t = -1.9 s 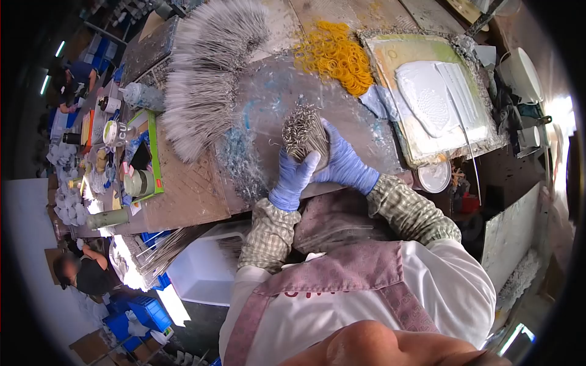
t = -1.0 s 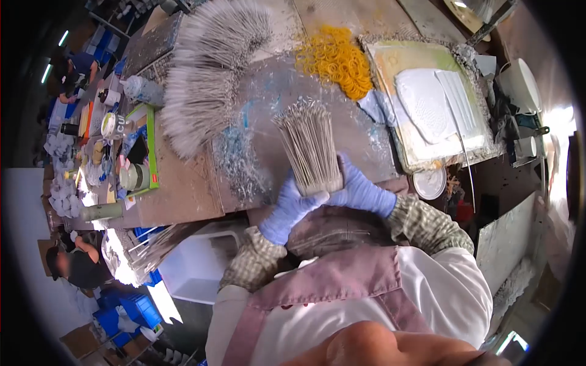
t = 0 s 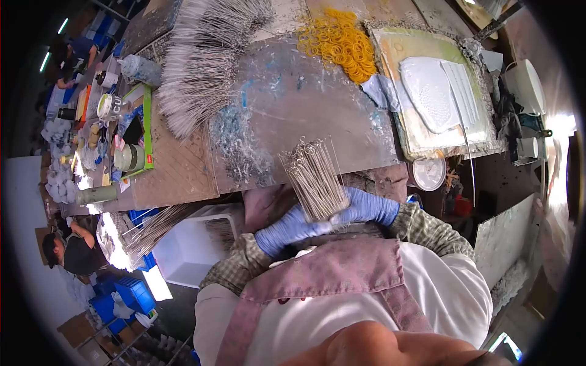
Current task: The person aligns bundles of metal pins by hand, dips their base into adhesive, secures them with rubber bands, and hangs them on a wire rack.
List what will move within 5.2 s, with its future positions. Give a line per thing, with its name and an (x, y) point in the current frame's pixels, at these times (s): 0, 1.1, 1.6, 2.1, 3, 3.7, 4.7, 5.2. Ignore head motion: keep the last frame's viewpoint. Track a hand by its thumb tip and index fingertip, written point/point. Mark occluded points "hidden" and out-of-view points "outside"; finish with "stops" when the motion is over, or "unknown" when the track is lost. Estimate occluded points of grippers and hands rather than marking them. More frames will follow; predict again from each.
bundle of metal pins with white bristle ends: (315, 181) (311, 124) (315, 120) hidden hidden hidden (261, 151) (249, 160)
left hand: (332, 228)/(337, 197) (333, 155)/(313, 104) (333, 130)/(315, 90) (339, 130)/(324, 92) (326, 137)/(315, 114) (325, 130)/(311, 103) (275, 139)/(256, 121) (259, 148)/(237, 132)
right hand: (331, 224)/(313, 196) (304, 152)/(319, 113) (303, 161)/(305, 114) (275, 172)/(239, 115) (209, 149)/(232, 121) (208, 142)/(222, 92) (338, 128)/(333, 83) (317, 182)/(319, 134)

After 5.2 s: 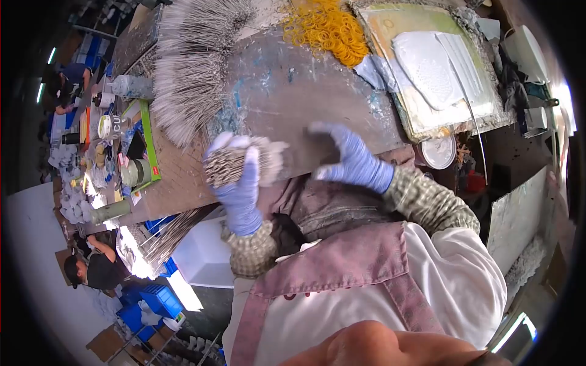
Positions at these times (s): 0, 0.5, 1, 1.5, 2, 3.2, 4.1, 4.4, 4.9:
bundle of metal pins with white bristle ends: (244, 163) (287, 129) (303, 136) (304, 127) (322, 159) (320, 131) (326, 162) (320, 166) (293, 154)
left hand: (251, 150)/(228, 137) (322, 150)/(285, 107) (335, 144)/(288, 108) (328, 166)/(312, 134) (338, 200)/(332, 179) (329, 159)/(310, 111) (339, 205)/(326, 179) (347, 206)/(329, 172) (324, 161)/(284, 121)
right hand: (315, 177)/(312, 127) (305, 171)/(305, 113) (315, 158)/(310, 102) (320, 172)/(318, 122) (336, 202)/(332, 170) (324, 155)/(312, 125) (335, 198)/(335, 166) (327, 202)/(319, 172) (321, 197)/(309, 132)

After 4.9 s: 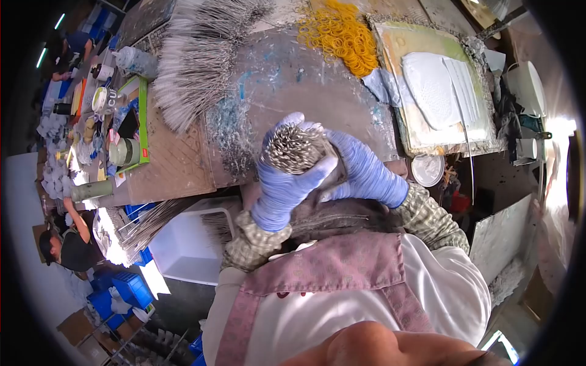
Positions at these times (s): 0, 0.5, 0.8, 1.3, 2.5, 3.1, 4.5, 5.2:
bundle of metal pins with white bristle ends: (300, 152) (322, 131) (322, 159) (325, 158) (318, 119) (291, 124) (293, 126) (301, 120)
left hand: (332, 162)/(297, 118) (331, 164)/(307, 129) (338, 206)/(324, 173) (333, 198)/(325, 175) (338, 119)/(305, 86) (317, 140)/(291, 90) (318, 127)/(278, 83) (335, 152)/(310, 101)
right hand: (321, 198)/(317, 133) (322, 168)/(316, 128) (333, 205)/(329, 162) (332, 201)/(329, 170) (306, 152)/(309, 108) (313, 169)/(300, 120) (320, 170)/(310, 120) (308, 158)/(311, 101)

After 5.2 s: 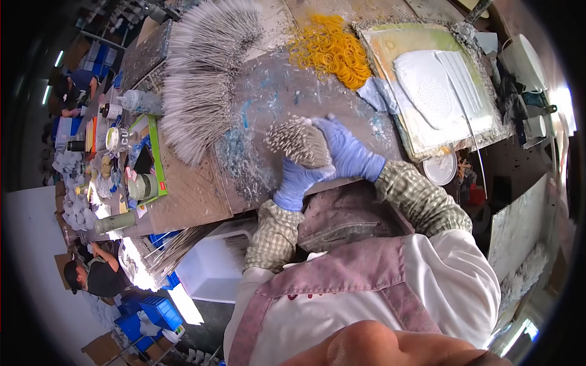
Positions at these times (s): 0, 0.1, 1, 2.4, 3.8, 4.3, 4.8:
bundle of metal pins with white bristle ends: (301, 143) (299, 142) (321, 130) hidden (299, 150) (297, 151) (310, 149)
left hand: (338, 169)/(306, 124) (337, 169)/(306, 125) (339, 137)/(320, 112) (330, 144)/(310, 118) (321, 148)/(281, 111) (327, 168)/(297, 122) (341, 151)/(296, 115)
right hand: (313, 178)/(308, 123) (315, 178)/(313, 127) (327, 177)/(316, 52) (274, 219)/(253, 137) (324, 178)/(316, 105) (324, 182)/(310, 140) (319, 171)/(318, 122)

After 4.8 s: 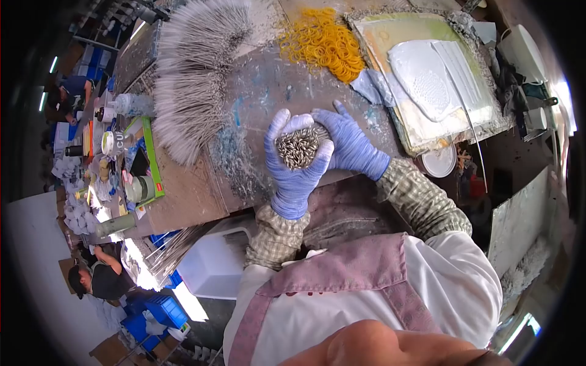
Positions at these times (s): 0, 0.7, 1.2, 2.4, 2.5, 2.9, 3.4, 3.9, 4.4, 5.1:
bundle of metal pins with white bristle ends: (301, 146) (298, 134) (319, 128) (314, 126) (307, 130) (318, 140) (399, 107) (456, 88) (459, 90) (459, 73)
left hand: (332, 149)/(284, 113) (324, 149)/(284, 99) (331, 136)/(322, 109) (335, 136)/(321, 108) (333, 137)/(315, 110) (345, 134)/(334, 113) (482, 80)/(477, 56) (471, 76)/(468, 55) (473, 78)/(469, 58) (474, 81)/(467, 59)
right hand: (312, 168)/(310, 117) (308, 160)/(309, 118) (329, 168)/(312, 116) (306, 166)/(312, 108) (307, 161)/(307, 117) (320, 164)/(326, 117) (446, 88)/(447, 72) (436, 89)/(435, 78) (438, 92)/(441, 71) (460, 69)/(450, 57)

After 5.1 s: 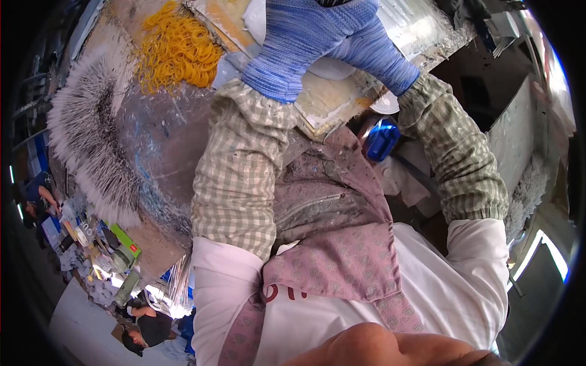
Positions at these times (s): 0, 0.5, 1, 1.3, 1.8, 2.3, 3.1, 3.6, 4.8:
bundle of metal pins with white bristle ends: (333, 3) (334, 2) outside outside (133, 182) (131, 250) (137, 244) (144, 254) (135, 239)
yellow rubber band: hidden hidden hidden hidden hidden hidden (135, 236) (108, 252) (108, 250)
left hand: (372, 4)/outside (376, 2)/outside outside (381, 8)/outside (140, 161)/(114, 153) (130, 239)/(107, 233) (139, 238)/(118, 231) (155, 254)/(130, 247) (163, 219)/(107, 218)
right hand: outside (308, 39)/outside (311, 47)/outside (318, 37)/(320, 8) (233, 98)/(210, 56) (148, 152)/(133, 141) (136, 244)/(118, 213) (118, 272)/(102, 232) (137, 265)/(97, 236)

